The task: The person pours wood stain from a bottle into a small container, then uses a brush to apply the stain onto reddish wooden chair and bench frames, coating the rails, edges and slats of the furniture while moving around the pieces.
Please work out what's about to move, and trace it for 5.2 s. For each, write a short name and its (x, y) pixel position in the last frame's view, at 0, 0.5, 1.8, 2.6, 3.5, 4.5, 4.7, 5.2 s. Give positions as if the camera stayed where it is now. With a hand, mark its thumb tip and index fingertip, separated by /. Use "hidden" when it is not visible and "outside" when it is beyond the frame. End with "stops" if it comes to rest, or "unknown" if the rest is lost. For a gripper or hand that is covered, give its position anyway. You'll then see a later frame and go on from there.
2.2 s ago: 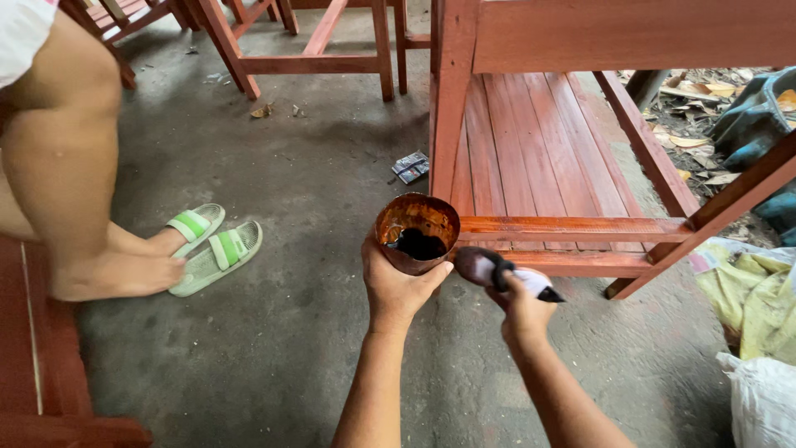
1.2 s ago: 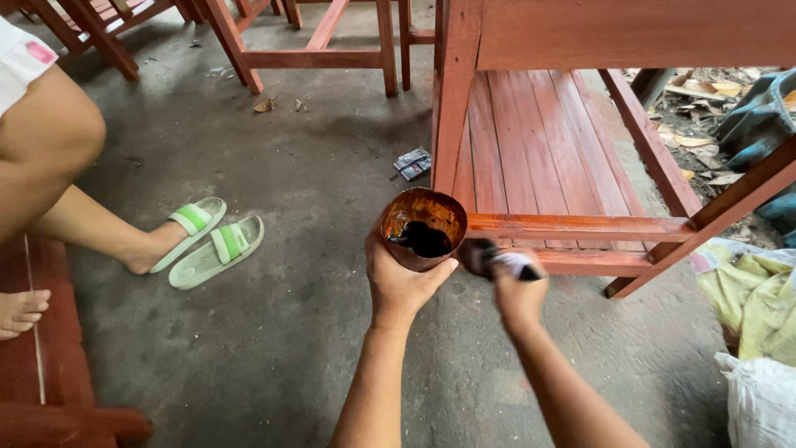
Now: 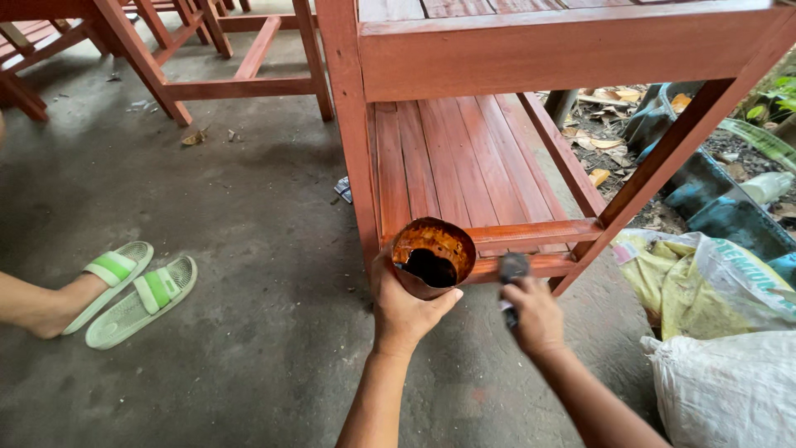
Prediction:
small brown stain cup: (433, 256) (445, 258) (443, 258) (443, 258) (385, 255) (401, 256) (407, 256) (425, 253)
black and white cloth stain brush: (511, 281) (573, 273) (545, 278) (558, 286) (439, 288) (583, 235) (580, 221) (649, 124)
left hand: (463, 282)/(406, 228) (473, 288)/(423, 234) (472, 289)/(424, 234) (473, 287)/(417, 232) (421, 280)/(356, 228) (440, 281)/(371, 226) (447, 280)/(385, 223) (468, 276)/(398, 217)
right hand: (502, 295)/(493, 286) (552, 294)/(541, 281) (539, 293)/(529, 278) (555, 297)/(547, 280) (410, 269)/(415, 261) (580, 235)/(578, 222) (576, 216)/(575, 206) (608, 165)/(609, 151)

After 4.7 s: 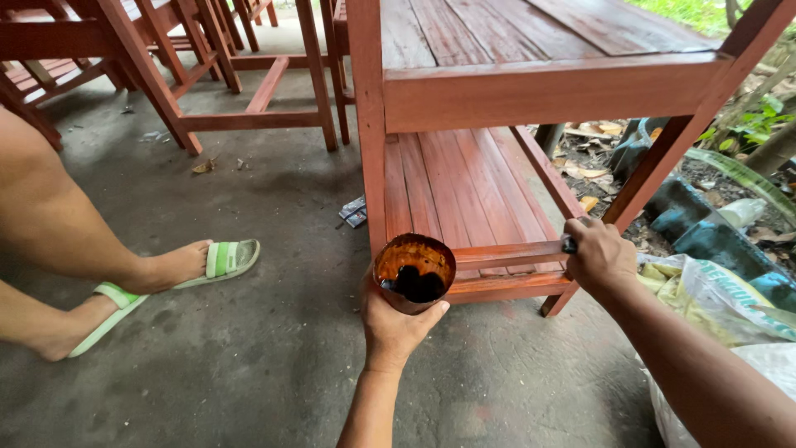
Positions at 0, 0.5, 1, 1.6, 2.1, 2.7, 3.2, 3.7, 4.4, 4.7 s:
small brown stain cup: (414, 273) (430, 269) (444, 265) (435, 272) (405, 274) (354, 272) (379, 284) (394, 294) (374, 280) (366, 278)
black and white cloth stain brush: (570, 243) (624, 157) (621, 181) (574, 248) (552, 255) (437, 256) (473, 234) (418, 290) (459, 250) (464, 300)
left hand: (450, 294)/(394, 242) (470, 290)/(406, 236) (482, 286)/(420, 233) (467, 296)/(410, 243) (441, 296)/(380, 241) (396, 282)/(324, 239) (410, 305)/(350, 242) (433, 319)/(380, 243) (411, 307)/(359, 250) (401, 304)/(347, 256)
right hand: (566, 238)/(564, 229) (592, 192)/(592, 180) (579, 226)/(586, 213) (562, 251)/(563, 237) (538, 244)/(552, 237) (419, 241)/(427, 233) (475, 246)/(473, 225) (418, 300)/(410, 294) (470, 251)/(482, 238) (475, 288)/(475, 279)

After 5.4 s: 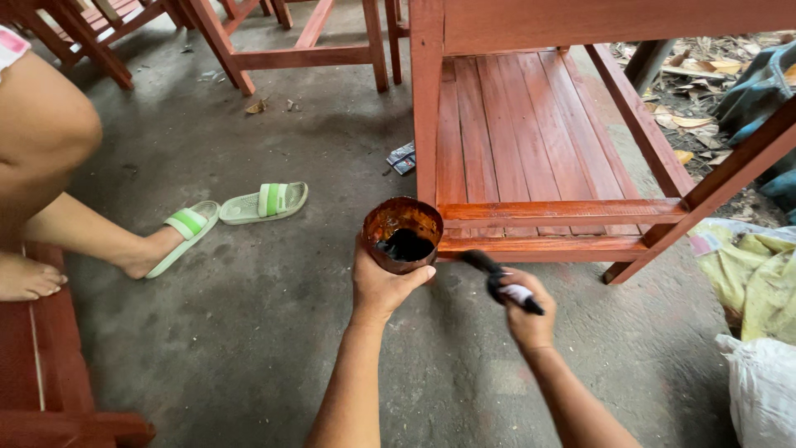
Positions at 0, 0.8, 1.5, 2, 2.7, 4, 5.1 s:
small brown stain cup: (402, 234) (413, 232) (393, 232) (407, 227) (405, 227) (383, 232) (396, 234)
black and white cloth stain brush: (501, 283) (661, 284) (444, 291) (579, 279) (623, 282) (472, 281) (472, 291)
left hand: (438, 260)/(387, 210) (447, 260)/(396, 211) (431, 256)/(377, 213) (445, 252)/(389, 206) (444, 252)/(386, 208) (422, 254)/(368, 218) (425, 259)/(368, 219)
right hand: (493, 274)/(495, 260) (657, 255)/(678, 256) (434, 276)/(438, 268) (570, 268)/(578, 258) (613, 261)/(632, 256) (468, 255)/(478, 248) (476, 268)/(480, 263)

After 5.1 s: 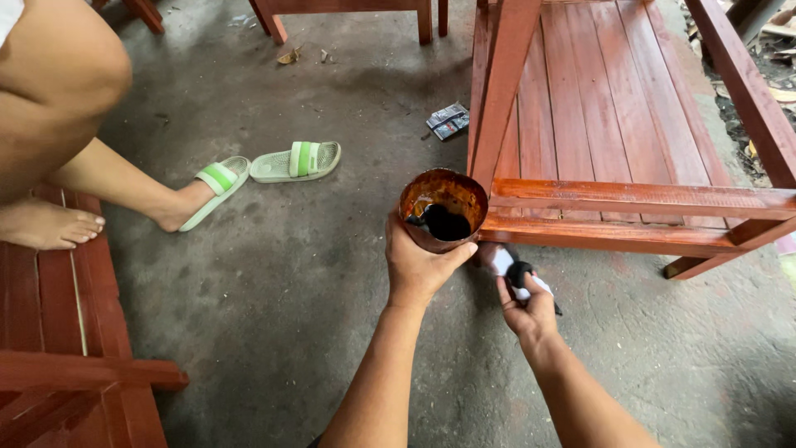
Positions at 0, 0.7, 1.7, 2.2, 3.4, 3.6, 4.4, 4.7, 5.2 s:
small brown stain cup: (443, 210) (437, 204) (425, 196) (417, 199) (441, 199) (443, 199) (430, 194) stops
black and white cloth stain brush: (515, 275) (477, 276) (501, 242) (487, 281) (502, 268) (488, 296) (542, 216) (561, 207) (580, 204)
left hand: (473, 240)/(413, 191) (470, 232)/(406, 189) (467, 219)/(395, 181) (456, 223)/(393, 189) (479, 223)/(413, 182) (479, 225)/(414, 185) (474, 214)/(405, 179) stops
right hand: (523, 251)/(527, 245) (470, 274)/(455, 272) (501, 242)/(487, 237) (481, 280)/(476, 266) (496, 267)/(501, 256) (492, 303)/(474, 291) (549, 226)/(544, 213) (560, 194)/(585, 191) (586, 193)/(618, 198)

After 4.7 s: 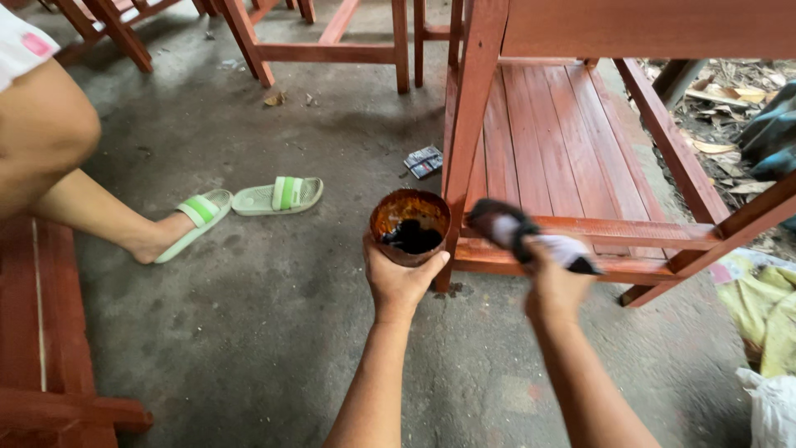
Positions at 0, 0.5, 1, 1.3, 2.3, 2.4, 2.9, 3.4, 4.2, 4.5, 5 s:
small brown stain cup: (409, 227) (407, 225) (421, 222) (451, 224) (420, 224) (418, 224) (431, 223) (472, 226) (464, 224) (462, 223) (447, 223)
black and white cloth stain brush: (529, 238) (545, 235) (562, 271) (679, 275) (523, 262) (499, 263) (592, 271) (753, 283) (775, 259) (696, 236) (549, 232)
left hand: (448, 243)/(382, 209) (450, 241)/(384, 208) (467, 238)/(398, 198) (492, 244)/(421, 202) (460, 239)/(382, 205) (458, 236)/(382, 203) (475, 236)/(398, 204) (514, 243)/(440, 211) (507, 237)/(432, 204) (503, 239)/(419, 203) (490, 239)/(406, 202)
right hand: (527, 226)/(549, 224) (549, 225)/(576, 229) (560, 266)/(563, 260) (672, 259)/(687, 262) (510, 253)/(520, 249) (487, 255)/(497, 251) (585, 270)/(596, 262) (755, 263)/(779, 265) (761, 244)/(782, 247) (687, 221)/(712, 215) (534, 223)/(548, 215)

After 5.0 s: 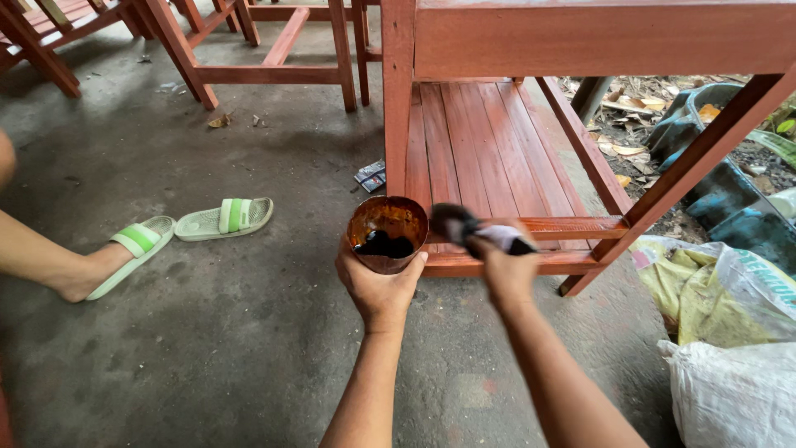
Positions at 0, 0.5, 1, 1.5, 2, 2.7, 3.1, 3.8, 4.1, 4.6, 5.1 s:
small brown stain cup: (387, 233) (468, 253) (519, 280) (548, 289) (535, 284) (535, 274) (529, 281) (529, 284) (543, 284) (538, 277) (515, 283)
black and white cloth stain brush: (480, 234) (637, 237) (542, 281) (623, 276) (678, 271) (615, 312) (608, 334) (621, 308) (685, 276) (576, 329) (560, 302)
left hand: (427, 244)/(347, 216) (495, 278)/(442, 221) (555, 311)/(509, 238) (576, 322)/(528, 252) (558, 324)/(515, 257) (557, 312)/(513, 248) (550, 318)/(509, 260) (548, 325)/(510, 262) (567, 326)/(521, 255) (566, 316)/(520, 252) (539, 321)/(497, 263)
right hand: (467, 227)/(478, 219) (632, 235)/(659, 223) (539, 290)/(533, 280) (621, 287)/(638, 268) (704, 264)/(714, 260) (634, 298)/(638, 298) (627, 322)/(635, 336) (634, 292)/(635, 291) (706, 265)/(702, 259) (567, 331)/(559, 316) (551, 316)/(543, 296)

